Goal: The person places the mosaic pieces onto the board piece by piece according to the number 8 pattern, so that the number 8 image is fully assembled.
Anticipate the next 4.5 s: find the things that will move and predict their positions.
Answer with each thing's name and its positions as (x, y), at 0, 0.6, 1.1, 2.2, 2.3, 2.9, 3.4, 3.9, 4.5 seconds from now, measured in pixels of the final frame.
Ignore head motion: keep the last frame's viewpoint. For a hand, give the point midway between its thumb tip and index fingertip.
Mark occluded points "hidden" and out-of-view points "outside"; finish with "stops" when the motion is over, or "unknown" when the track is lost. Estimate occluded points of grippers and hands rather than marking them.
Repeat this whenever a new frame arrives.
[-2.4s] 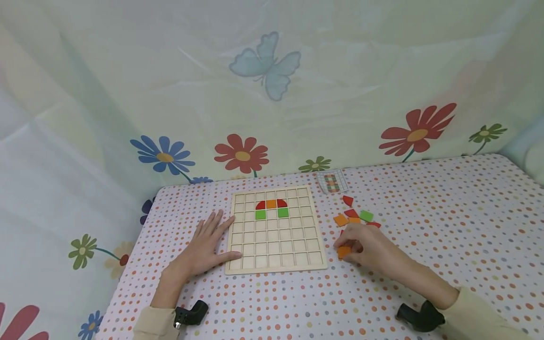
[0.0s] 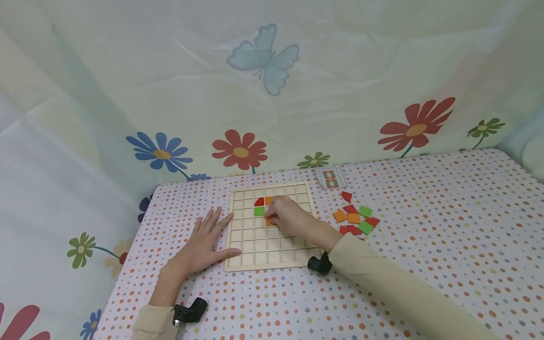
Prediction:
red quarter-circle tile: (358, 242) (358, 242) (358, 242) (358, 242) (358, 242) (355, 243) (337, 241) (332, 236) (313, 225)
right hand: (280, 219) (283, 221) (324, 229) (369, 246) (369, 246) (363, 247) (347, 241) (339, 240) (322, 230)

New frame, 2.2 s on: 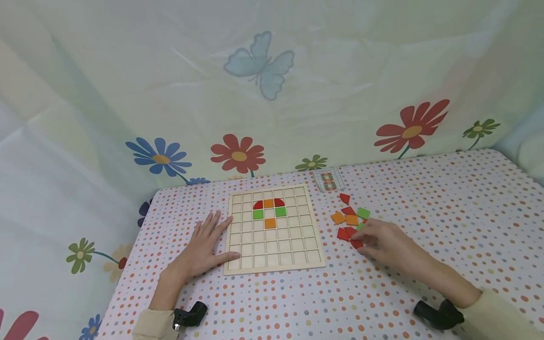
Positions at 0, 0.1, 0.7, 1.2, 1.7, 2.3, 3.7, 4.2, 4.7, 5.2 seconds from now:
red quarter-circle tile: (356, 243) (356, 243) (353, 244) (335, 242) (330, 238) (311, 227) (280, 222) stops
right hand: (367, 247) (367, 247) (361, 249) (345, 242) (337, 242) (320, 232) (292, 219) (313, 220) (353, 233) (348, 237)

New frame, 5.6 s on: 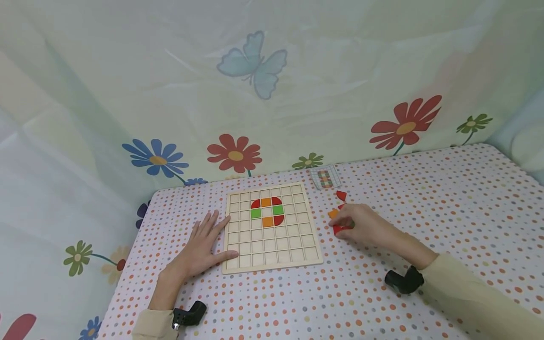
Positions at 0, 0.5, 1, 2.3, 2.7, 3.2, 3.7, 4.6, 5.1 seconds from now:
red quarter-circle tile: (337, 230) (337, 228) (330, 224) (264, 215) (257, 222) stops
right hand: (345, 233) (345, 233) (336, 226) (273, 216) (265, 219) (264, 219) (264, 220) (289, 226) (351, 231)

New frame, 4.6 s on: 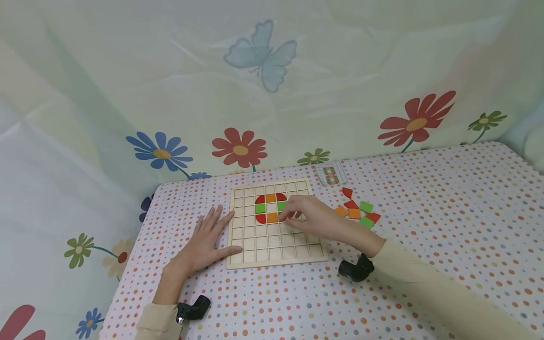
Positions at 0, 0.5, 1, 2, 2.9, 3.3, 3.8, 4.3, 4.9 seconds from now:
orange square tile: (354, 213) (354, 213) (354, 213) (354, 213) (352, 213) (354, 212) (333, 206) (276, 221) (273, 229)
right hand: (295, 224) (357, 229) (382, 225) (380, 223) (362, 216) (362, 216) (342, 208) (287, 220) (281, 227)

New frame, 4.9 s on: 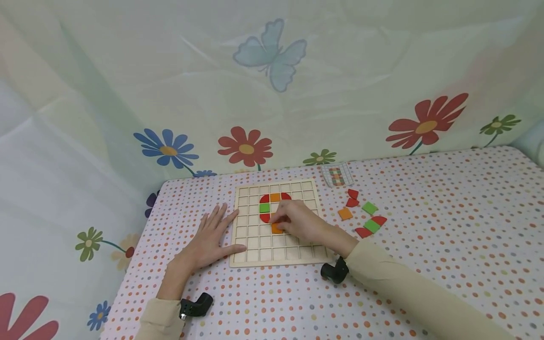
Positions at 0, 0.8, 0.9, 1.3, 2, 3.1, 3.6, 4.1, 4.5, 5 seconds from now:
red quarter-circle tile: (379, 220) (379, 220) (379, 220) (379, 220) hidden (380, 218) (386, 220) (363, 208) (314, 215) (291, 227)
right hand: (285, 227) (284, 228) (284, 229) (287, 230) (358, 230) (390, 222) (396, 223) (372, 211) (324, 214) (299, 224)

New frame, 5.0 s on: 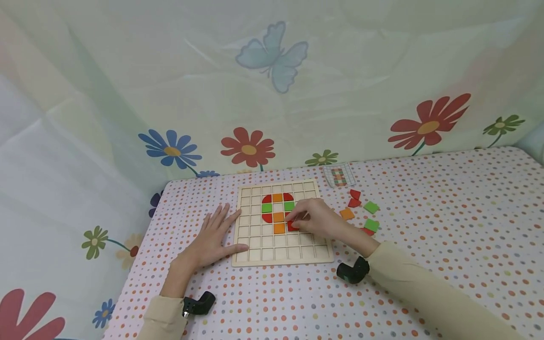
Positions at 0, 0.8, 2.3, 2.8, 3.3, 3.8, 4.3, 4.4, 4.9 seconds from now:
red quarter-circle tile: (367, 231) (367, 231) (366, 232) (366, 234) (368, 237) (368, 237) (355, 228) (345, 224) (282, 222)
right hand: (301, 223) (300, 224) (369, 236) (373, 238) (377, 242) (378, 242) (363, 233) (353, 228) (294, 223)

